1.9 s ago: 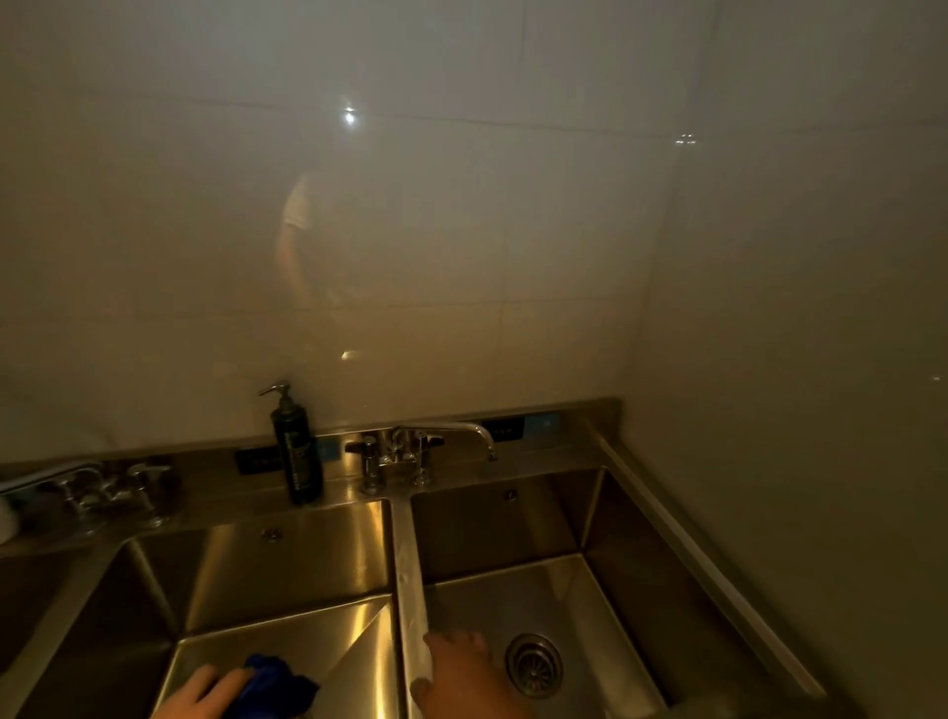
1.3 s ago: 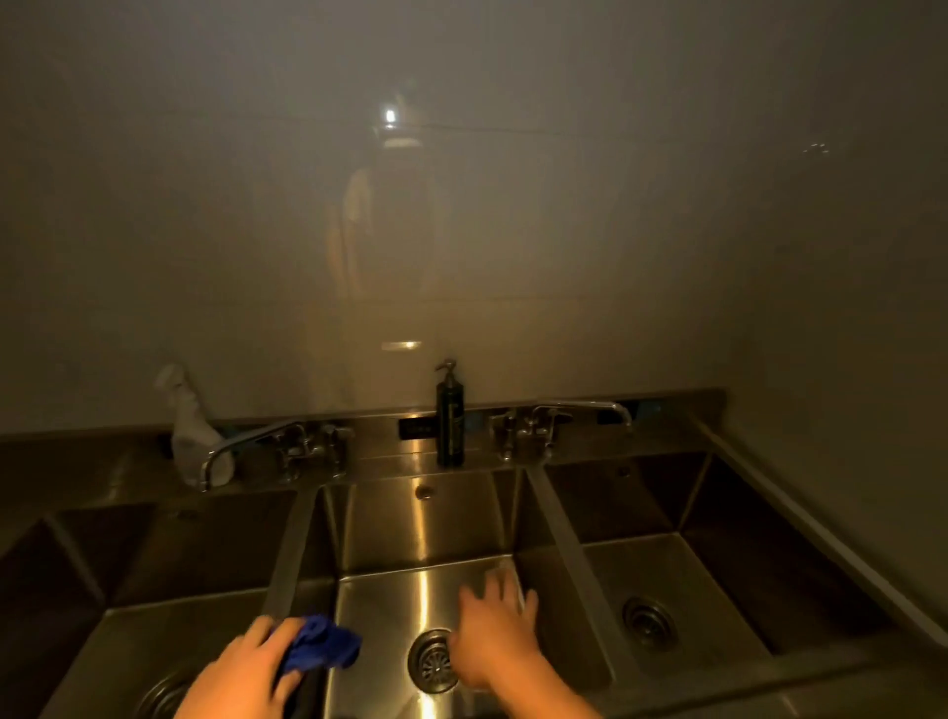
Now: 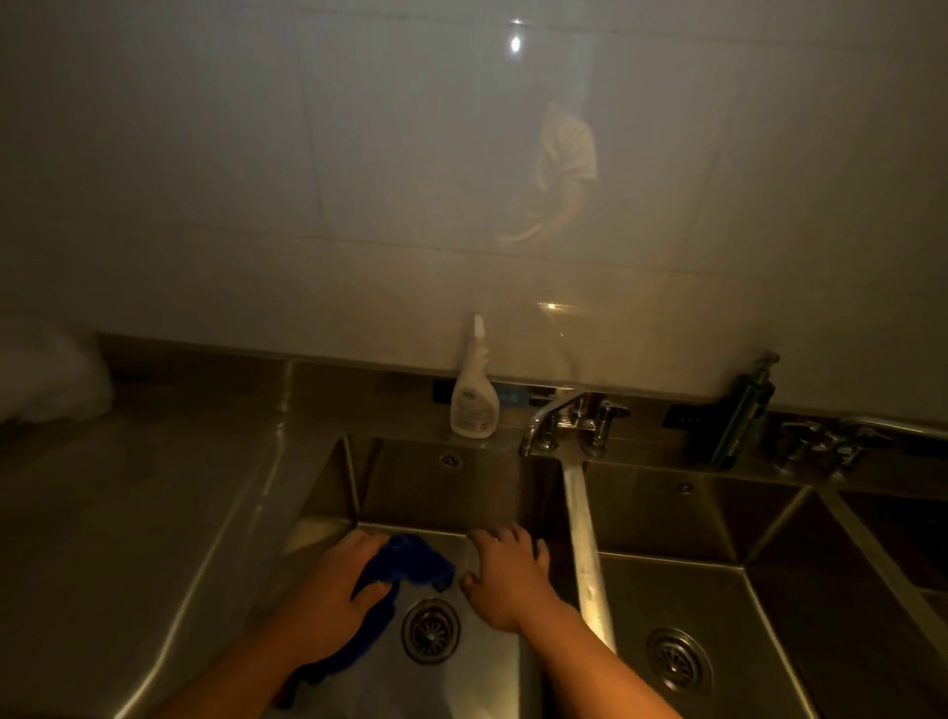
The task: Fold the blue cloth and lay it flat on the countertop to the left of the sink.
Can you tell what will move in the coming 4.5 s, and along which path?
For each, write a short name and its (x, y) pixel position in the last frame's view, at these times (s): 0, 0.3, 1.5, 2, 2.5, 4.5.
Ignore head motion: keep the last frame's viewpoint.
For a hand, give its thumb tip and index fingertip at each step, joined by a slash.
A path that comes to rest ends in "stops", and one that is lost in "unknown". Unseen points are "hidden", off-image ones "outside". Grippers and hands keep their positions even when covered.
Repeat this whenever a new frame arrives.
blue cloth: (388, 586) (273, 557) (56, 445) (106, 583) (151, 595) (91, 584)
left hand: (387, 571)/(399, 532) (285, 546)/(307, 505) (21, 422)/(28, 388) (19, 611)/(62, 588) (70, 538)/(97, 523) outside
right hand: (463, 571)/(470, 525) (303, 572)/(305, 502) (171, 403)/(161, 392) (155, 607)/(177, 588) (206, 505)/(212, 495) (200, 588)/(193, 583)

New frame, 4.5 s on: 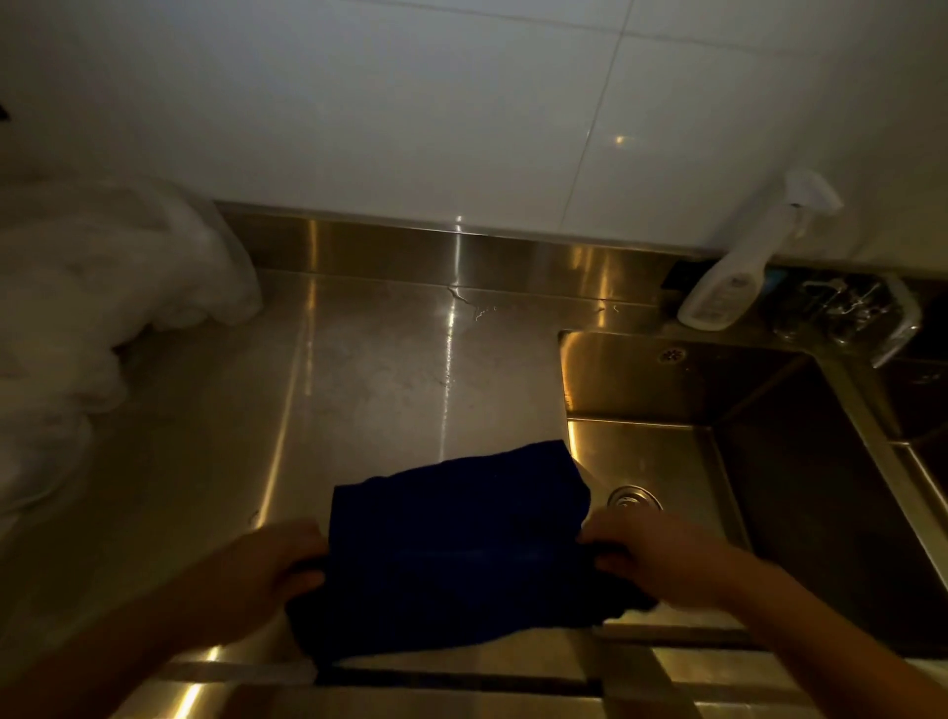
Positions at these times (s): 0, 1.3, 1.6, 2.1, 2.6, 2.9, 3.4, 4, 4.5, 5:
blue cloth: (459, 553) (425, 493) (425, 508) (432, 525) (430, 518) (435, 522) (419, 519) (432, 521) (508, 431) (485, 473)
left hand: (325, 579)/(322, 601) (362, 444)/(343, 396) (409, 463)/(419, 435) (440, 489)/(417, 412) (433, 525)/(433, 505) (393, 489)/(396, 492) (389, 475)/(384, 461) (480, 523)/(473, 435) (545, 384)/(536, 369) (331, 474)/(301, 441)
right hand: (592, 550)/(564, 540) (398, 510)/(404, 481) (427, 586)/(441, 541) (427, 444)/(413, 414) (468, 456)/(444, 441) (459, 453)/(451, 448) (439, 505)/(467, 467) (471, 469)/(450, 455) (525, 488)/(517, 428) (640, 473)/(632, 455)

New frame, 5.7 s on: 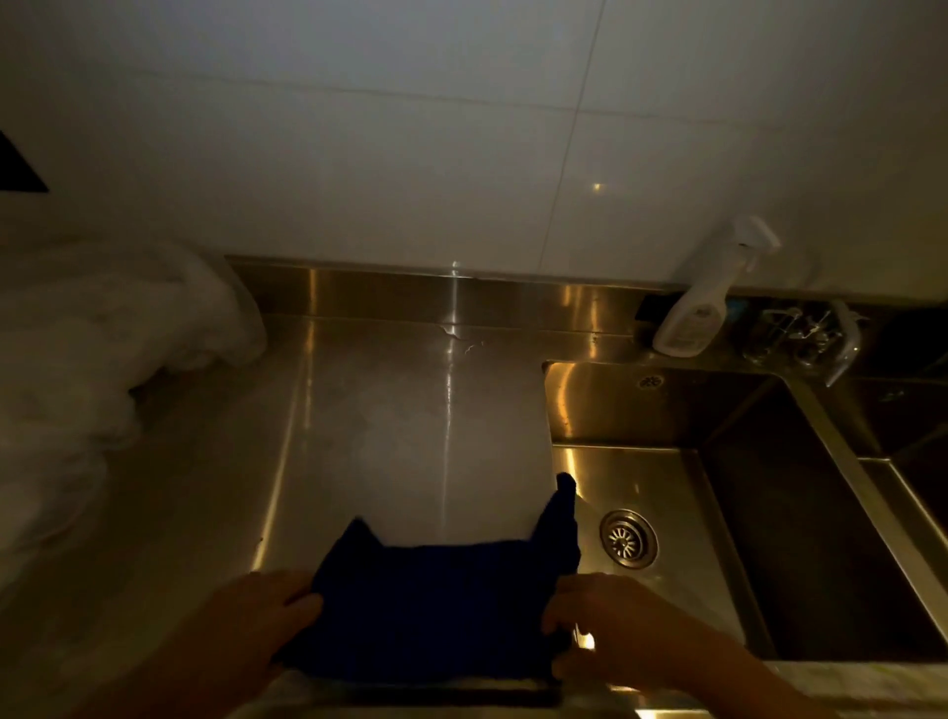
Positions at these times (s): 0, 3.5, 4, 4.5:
blue cloth: (437, 608) (439, 543) (442, 476) (441, 463)
left hand: (291, 681)/(298, 645) (284, 559)/(289, 566) (361, 354)/(361, 362) (397, 382)/(401, 371)
right hand: (550, 647)/(535, 613) (602, 510)/(573, 521) (523, 355)/(517, 355) (485, 377)/(485, 371)

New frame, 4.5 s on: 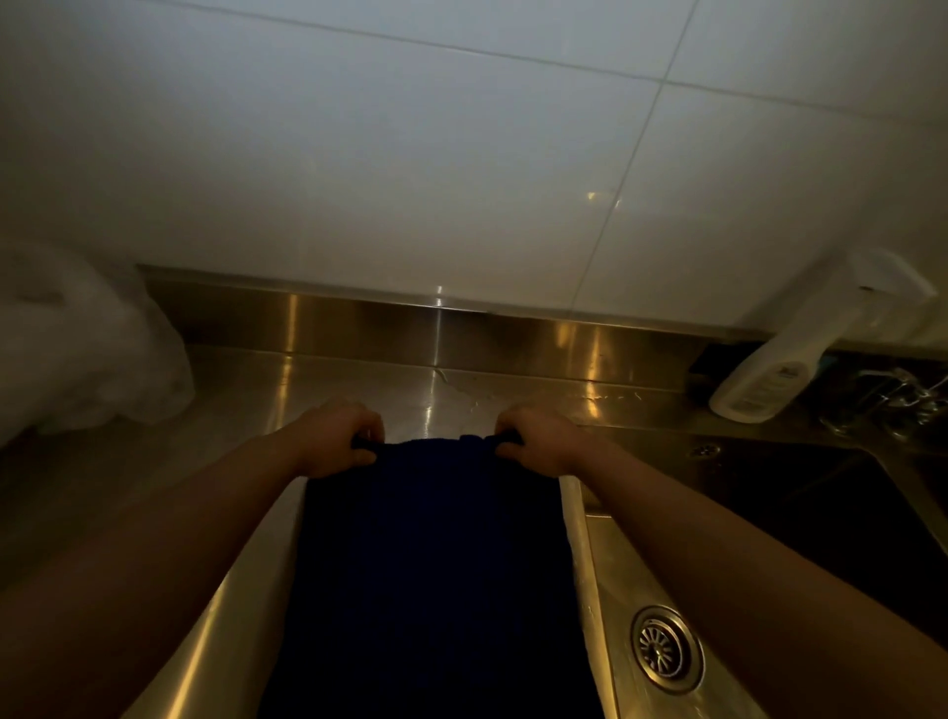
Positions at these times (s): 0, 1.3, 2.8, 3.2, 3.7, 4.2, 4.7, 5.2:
blue cloth: (432, 578) (438, 558) outside outside outside outside outside outside
left hand: (375, 455)/(382, 438) (356, 438)/(365, 435) outside (335, 537)/(339, 493) (287, 540)/(304, 525) outside (440, 702)/(461, 647) (372, 681)/(412, 620)
right hand: (497, 450)/(496, 439) (539, 428)/(531, 426) outside (530, 529)/(522, 508) (588, 530)/(573, 519) outside/(605, 716) outside/(555, 708) outside

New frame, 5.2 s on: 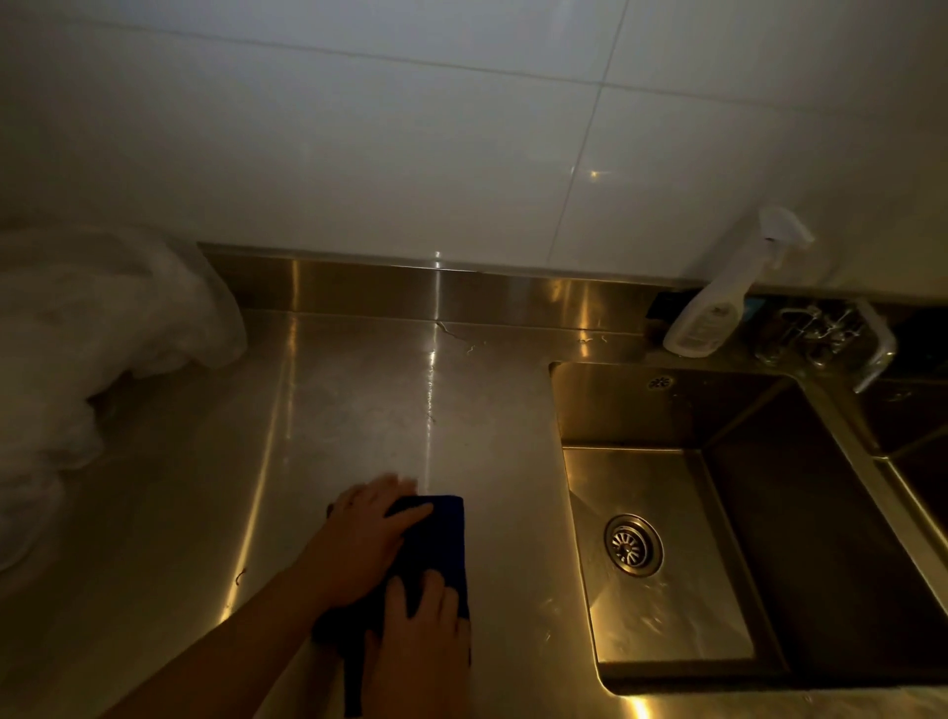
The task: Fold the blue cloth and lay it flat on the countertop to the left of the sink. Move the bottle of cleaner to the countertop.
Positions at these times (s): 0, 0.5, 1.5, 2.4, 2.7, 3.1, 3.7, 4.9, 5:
blue cloth: (407, 575) (495, 617) (522, 610) (532, 598) (539, 590) (523, 594) (507, 589) hidden hidden
left hand: (404, 524)/(430, 488) (479, 617)/(448, 560) (488, 628)/(472, 631) (526, 591)/(524, 552) (517, 603)/(507, 546) (471, 582)/(442, 524) (504, 593)/(471, 526) (831, 475)/(804, 440) (826, 458)/(803, 425)
right hand: (336, 712)/(376, 627) (547, 587)/(537, 559) (541, 586)/(540, 546) (550, 562)/(528, 568) (575, 546)/(561, 507) (562, 585)/(563, 517) (520, 603)/(551, 531) outside outside

